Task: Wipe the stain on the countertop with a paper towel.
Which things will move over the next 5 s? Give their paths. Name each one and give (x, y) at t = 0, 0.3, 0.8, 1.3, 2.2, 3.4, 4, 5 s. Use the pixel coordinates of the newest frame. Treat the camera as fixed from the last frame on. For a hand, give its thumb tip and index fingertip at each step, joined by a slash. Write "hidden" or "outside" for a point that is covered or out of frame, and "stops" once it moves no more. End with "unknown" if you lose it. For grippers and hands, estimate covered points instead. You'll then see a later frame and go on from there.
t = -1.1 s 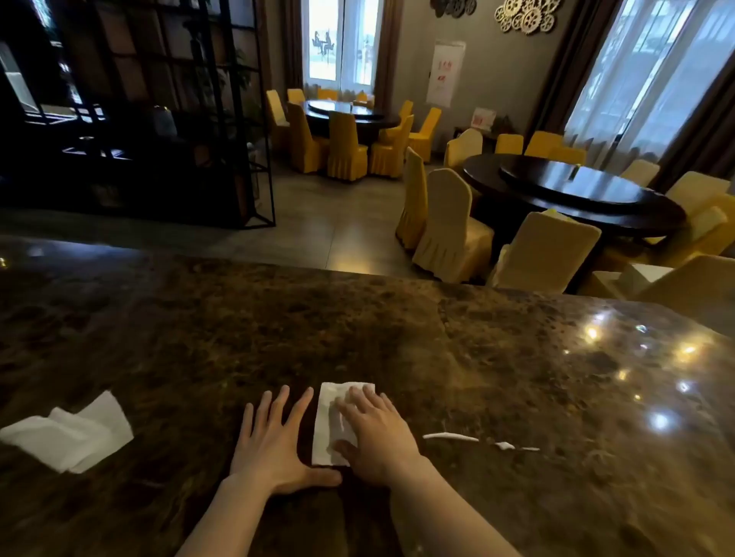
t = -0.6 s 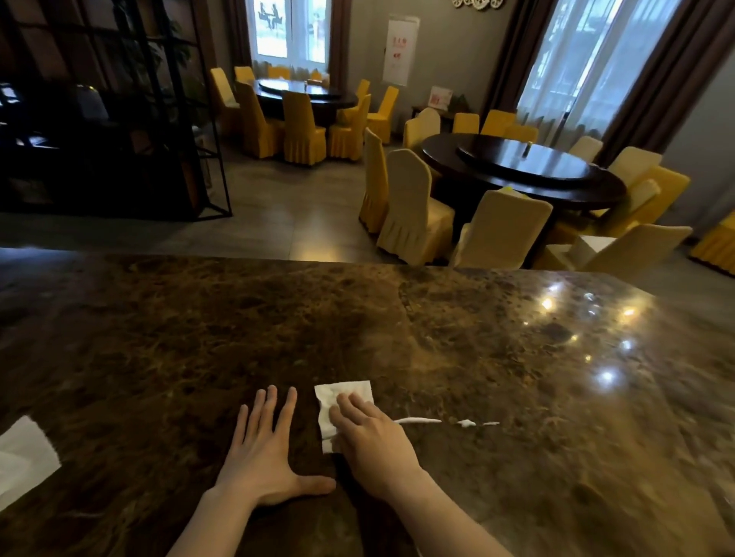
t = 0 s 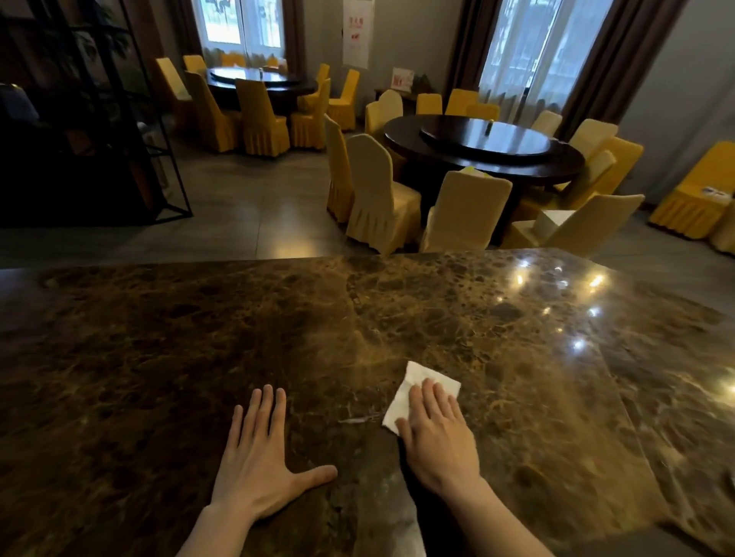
white paper towel: (419, 393) (371, 412) (359, 418) (347, 414) (413, 397) (398, 410) (414, 405) (407, 411)
right hand: (401, 413)/(418, 378) (356, 438)/(363, 394) (352, 443)/(349, 402) (338, 448)/(334, 397) (406, 422)/(400, 385) (401, 454)/(386, 415) (414, 451)/(400, 430) (406, 438)/(390, 423)

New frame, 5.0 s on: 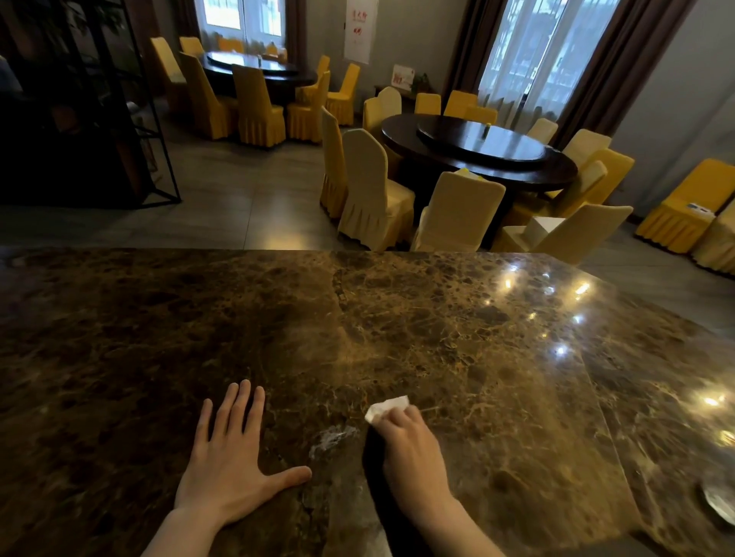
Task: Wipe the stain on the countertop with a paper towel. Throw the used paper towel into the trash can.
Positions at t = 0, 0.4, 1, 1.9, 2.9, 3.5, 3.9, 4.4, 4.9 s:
white paper towel: (386, 411) (387, 415) (404, 409) (323, 424) (312, 440) (419, 398) (346, 426) (363, 437) outside
left hand: (309, 467)/(255, 383) (310, 467)/(255, 383) (309, 468)/(255, 383) (307, 483)/(254, 385) (309, 482)/(255, 384) (310, 482)/(254, 384) (307, 480)/(254, 383) (310, 478)/(255, 384) (309, 509)/(252, 418)
right hand: (384, 439)/(369, 423) (380, 446)/(374, 442) (397, 421)/(400, 432) (307, 466)/(306, 460) (311, 463)/(305, 460) (424, 403)/(416, 405) (337, 448)/(331, 442) (366, 456)/(349, 449) outside

